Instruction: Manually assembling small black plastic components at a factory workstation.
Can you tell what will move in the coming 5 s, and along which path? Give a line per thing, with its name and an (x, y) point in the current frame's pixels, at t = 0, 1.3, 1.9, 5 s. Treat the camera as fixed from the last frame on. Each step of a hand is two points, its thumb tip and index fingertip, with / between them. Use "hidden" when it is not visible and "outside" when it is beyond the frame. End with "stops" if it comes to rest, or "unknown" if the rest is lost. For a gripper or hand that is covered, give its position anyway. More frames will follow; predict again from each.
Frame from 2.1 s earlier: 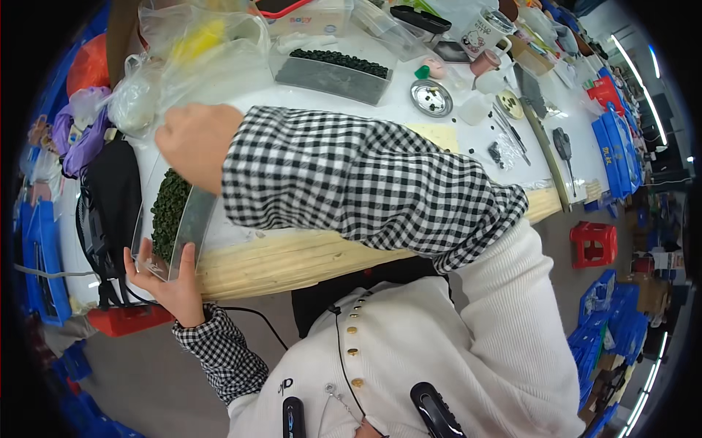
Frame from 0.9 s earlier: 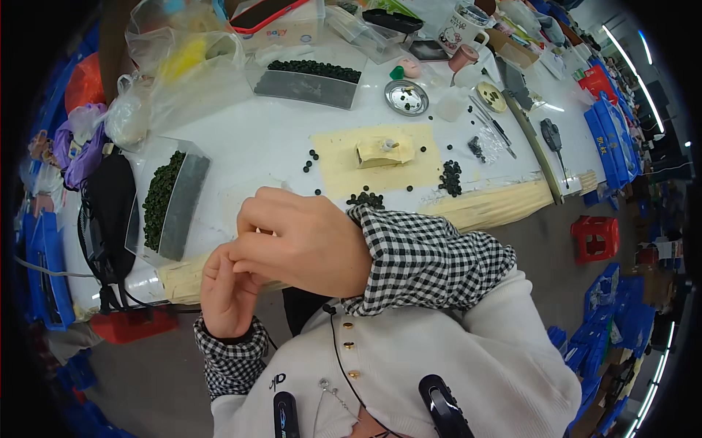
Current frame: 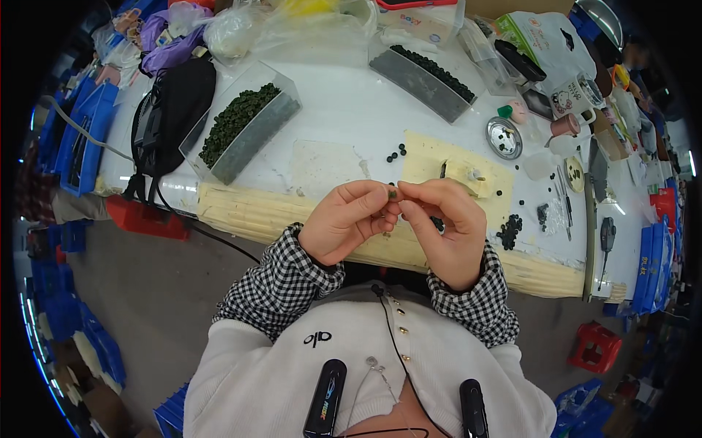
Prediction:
small dark green component: (393, 194) (391, 207) stops
left hand: (374, 188)/(394, 196) (373, 202)/(393, 206) (372, 204)/(392, 201) (374, 215)/(380, 198)
right hand: (408, 206)/(405, 185) (404, 219)/(401, 198) (404, 219)/(404, 202) unknown

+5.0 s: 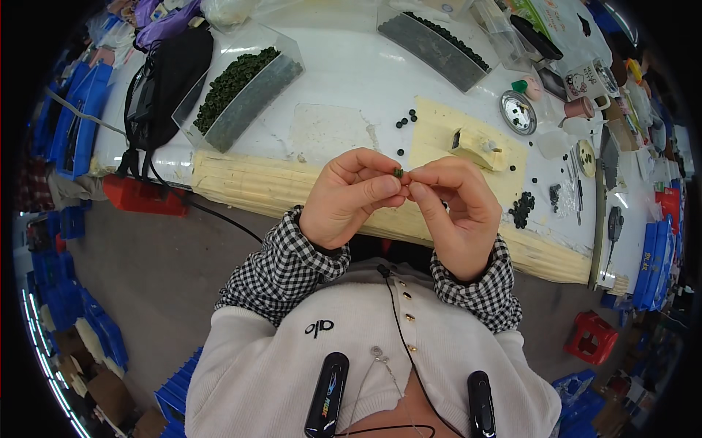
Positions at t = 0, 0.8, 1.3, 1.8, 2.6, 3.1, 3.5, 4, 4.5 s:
small dark green component: (398, 173) (403, 176) (406, 182) stops
left hand: (384, 182)/(391, 163) (385, 180)/(399, 167) (392, 180)/(410, 173) (389, 183)/(402, 185) (395, 188)/(405, 188) stops

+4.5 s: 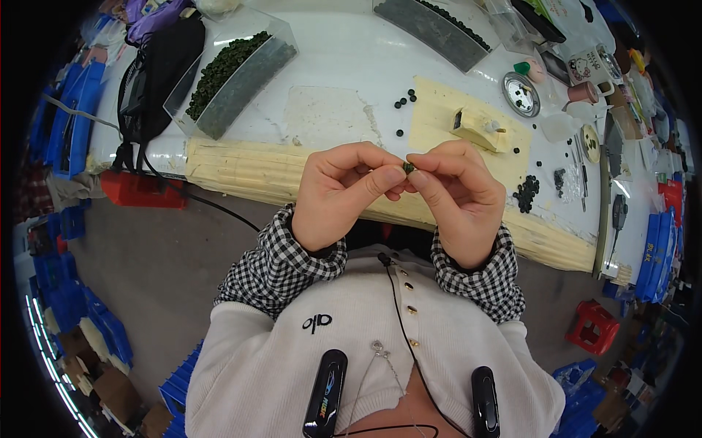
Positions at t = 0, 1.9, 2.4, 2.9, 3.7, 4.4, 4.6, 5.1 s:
left hand: (395, 174)/(403, 170) (399, 175)/(405, 168) (401, 178)/(404, 155) (397, 180)/(402, 161) (396, 180)/(399, 162) (399, 181)/(399, 166) (397, 177)/(397, 162) (397, 173)/(387, 140)

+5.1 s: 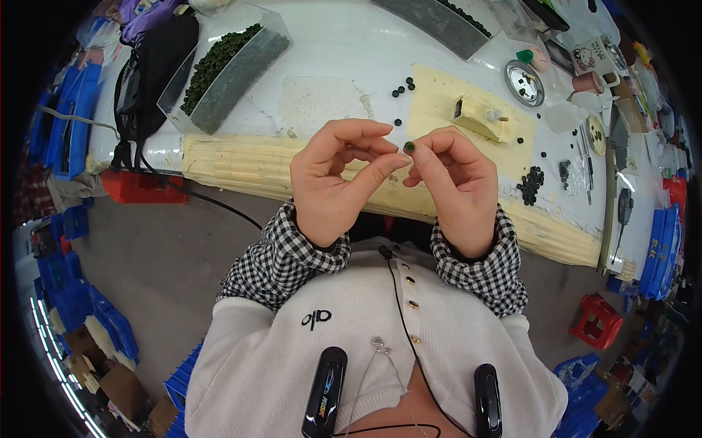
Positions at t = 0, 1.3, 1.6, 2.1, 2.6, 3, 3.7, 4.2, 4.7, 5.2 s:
small dark green component: (409, 147) (404, 148) (234, 55) hidden hidden hidden hidden hidden hidden hidden
small black plastic spool: (544, 154) (544, 154) (544, 154) (544, 154) (544, 154) (544, 154) (544, 154) (542, 152) (540, 148) (493, 159)
left hand: (394, 164)/(384, 130) (388, 160)/(395, 141) (233, 69)/(223, 55) (227, 63)/(217, 51) (408, 156)/(417, 144) (416, 151)/(417, 144) (415, 155)/(418, 146) (418, 157)/(419, 148) (418, 154)/(433, 139) (413, 154)/(426, 139)
right hand: (416, 155)/(410, 153) (413, 154)/(410, 152) (428, 162)/(423, 153) (570, 198)/(569, 188) (528, 195)/(533, 190) (551, 194)/(557, 190) (545, 178)/(550, 174) (543, 159)/(548, 154) (543, 157)/(547, 146) (538, 166)/(536, 154)

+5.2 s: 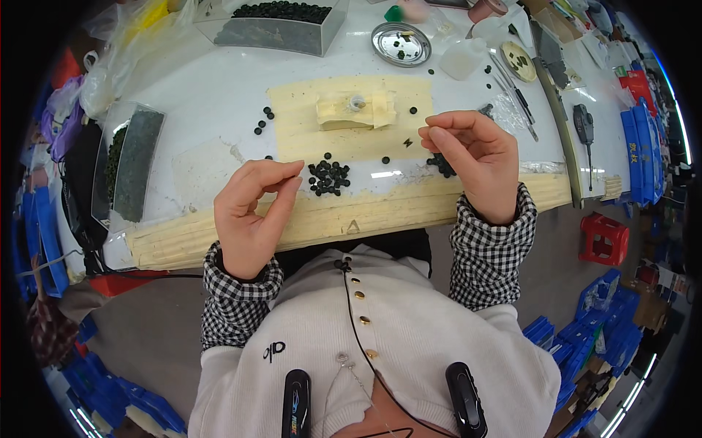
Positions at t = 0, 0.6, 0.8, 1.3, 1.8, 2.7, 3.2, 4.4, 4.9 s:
small black plastic spool: hidden hidden hidden hidden (303, 183) (322, 182) hidden (269, 180) (276, 178)
small black plastic spool: (385, 160) hidden hidden hidden (397, 198) (356, 181) (351, 180) (433, 92) (414, 107)
left hand: (291, 185)/(295, 166) (281, 186)/(285, 169) (279, 182)/(280, 164) (262, 186)/(263, 169) (300, 195)/(300, 174) (316, 194)/(321, 171) unknown
right hand: (435, 133)/(430, 120) (496, 230)/(476, 235) (382, 232)/(375, 222) (399, 268)/(391, 257) (399, 213)/(387, 187) (362, 190)/(343, 169) (357, 191)/(338, 170) (433, 100)/(434, 88) (423, 112)/(421, 97)

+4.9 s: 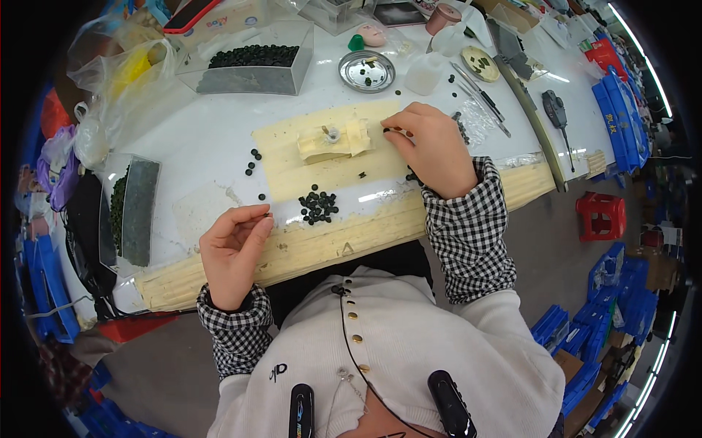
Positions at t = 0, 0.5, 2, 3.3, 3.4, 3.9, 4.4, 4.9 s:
small black plastic spool: (270, 214) (272, 213) (274, 211) (273, 213) (273, 213) (275, 214) (284, 219) (287, 218)
small black plastic spool: (386, 129) (385, 128) (357, 196) (403, 114) (406, 117) stops
left hand: (268, 224)/(265, 211) (268, 223)/(267, 209) (272, 221)/(270, 205) (270, 223)/(269, 207) (271, 223)/(269, 207) (272, 224)/(271, 210) (281, 228)/(279, 213) (284, 227)/(281, 212)
right hand: (395, 132)/(392, 119) (394, 137)/(388, 123) (372, 206)/(358, 188) (416, 118)/(412, 108) (415, 118)/(411, 106) (424, 145)/(426, 138) (412, 145)/(414, 139) (410, 144)/(402, 129)

